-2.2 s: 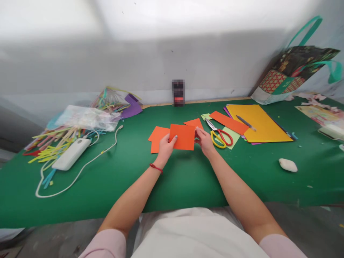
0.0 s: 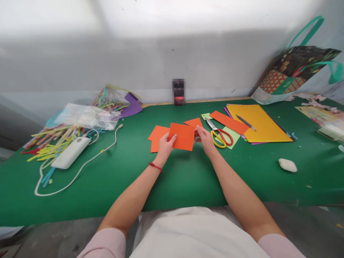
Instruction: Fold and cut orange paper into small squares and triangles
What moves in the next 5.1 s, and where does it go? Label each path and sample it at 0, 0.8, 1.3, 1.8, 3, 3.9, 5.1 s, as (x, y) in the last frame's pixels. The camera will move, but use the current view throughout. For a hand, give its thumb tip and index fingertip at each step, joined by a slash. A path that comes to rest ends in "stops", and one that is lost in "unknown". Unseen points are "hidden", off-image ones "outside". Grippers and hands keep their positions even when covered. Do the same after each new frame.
orange paper square: (182, 137) (182, 137) (182, 137) (178, 135) (185, 135) (189, 135) (186, 141)
left hand: (178, 135)/(177, 135) (178, 135)/(178, 135) (178, 135)/(178, 135) (173, 133)/(171, 129) (185, 140)/(184, 132) (183, 143)/(179, 126) (182, 139)/(181, 139)
right hand: (196, 127)/(194, 133) (195, 128)/(194, 134) (193, 129)/(194, 135) (191, 139)/(183, 135) (187, 137)/(191, 126) (193, 131)/(187, 129) (187, 139)/(186, 141)

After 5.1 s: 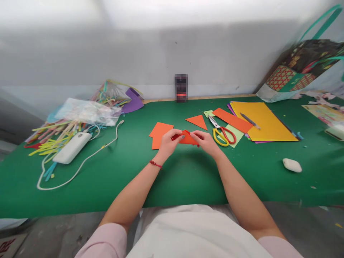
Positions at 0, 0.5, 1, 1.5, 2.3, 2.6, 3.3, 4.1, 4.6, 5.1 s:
left hand: (184, 136)/(183, 136) (182, 133)/(179, 132) (182, 132)/(181, 130) (182, 133)/(181, 130) (182, 133)/(181, 130) (182, 133)/(181, 131) (182, 133)/(181, 131) (181, 133)/(181, 131) (179, 131)/(178, 130) (179, 132)/(178, 130)
right hand: (189, 136)/(188, 139) (186, 137)/(188, 129) (187, 135)/(189, 132) (187, 136)/(189, 133) (187, 136)/(188, 133) (187, 136)/(188, 133) (187, 136)/(188, 133) (191, 132)/(195, 135) (196, 128)/(197, 133) (196, 129)/(197, 132)

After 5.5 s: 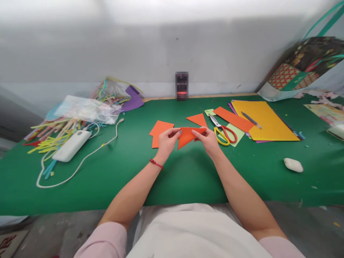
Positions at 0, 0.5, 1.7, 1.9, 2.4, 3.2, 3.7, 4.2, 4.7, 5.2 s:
right hand: (191, 132)/(195, 134) (192, 132)/(196, 134) (197, 128)/(198, 132) (199, 126)/(198, 130) (191, 133)/(198, 142) (187, 136)/(191, 143) (184, 139)/(188, 143) (182, 140)/(189, 151) (185, 136)/(191, 153) (187, 134)/(194, 151)

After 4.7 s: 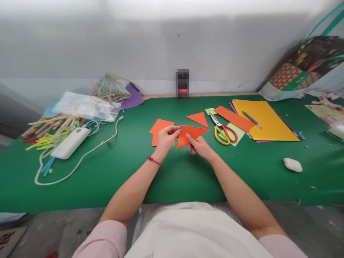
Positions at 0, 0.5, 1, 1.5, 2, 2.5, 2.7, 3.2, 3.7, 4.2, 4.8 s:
right hand: (186, 134)/(191, 152) (188, 133)/(195, 150) (186, 135)/(191, 149) (189, 131)/(192, 147) (197, 127)/(199, 139) (197, 127)/(200, 141) (200, 126)/(200, 139) (199, 126)/(201, 140) (201, 125)/(201, 141) (193, 129)/(196, 139) (198, 127)/(194, 137)

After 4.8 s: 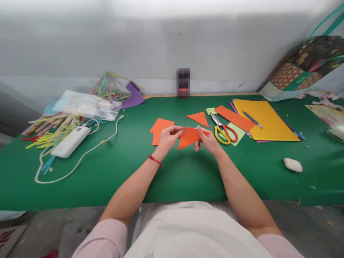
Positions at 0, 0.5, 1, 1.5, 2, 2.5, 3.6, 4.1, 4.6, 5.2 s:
orange paper square: (188, 135) (185, 131) (187, 133) (186, 132) (188, 136) (190, 134) (197, 131) (194, 129) (194, 132) (188, 131)
right hand: (199, 126)/(194, 137) (205, 123)/(201, 138) (198, 125)/(201, 142) (200, 124)/(201, 140) (191, 131)/(193, 137) (181, 139)/(184, 147) (184, 134)/(184, 140) (201, 123)/(199, 126) (199, 127)/(197, 128) (193, 129)/(191, 126)

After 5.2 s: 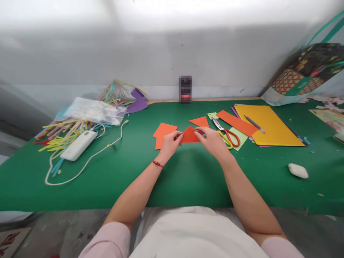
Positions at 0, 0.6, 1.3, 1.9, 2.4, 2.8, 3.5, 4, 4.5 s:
orange paper square: (190, 135) (194, 139) (194, 140) (196, 135) stops
left hand: (183, 135)/(184, 137) (186, 138)/(187, 140) (187, 139)/(188, 140) (189, 136)/(186, 136) (187, 134)/(185, 132) (188, 133)/(190, 136) (184, 130)/(190, 138) (183, 130)/(189, 132) (186, 132)/(188, 127)
right hand: (195, 133)/(193, 131) (198, 129)/(194, 131) (194, 134)/(193, 133) (199, 128)/(199, 129) (200, 128)/(199, 129) (199, 127)/(199, 129) (199, 127)/(199, 128) stops

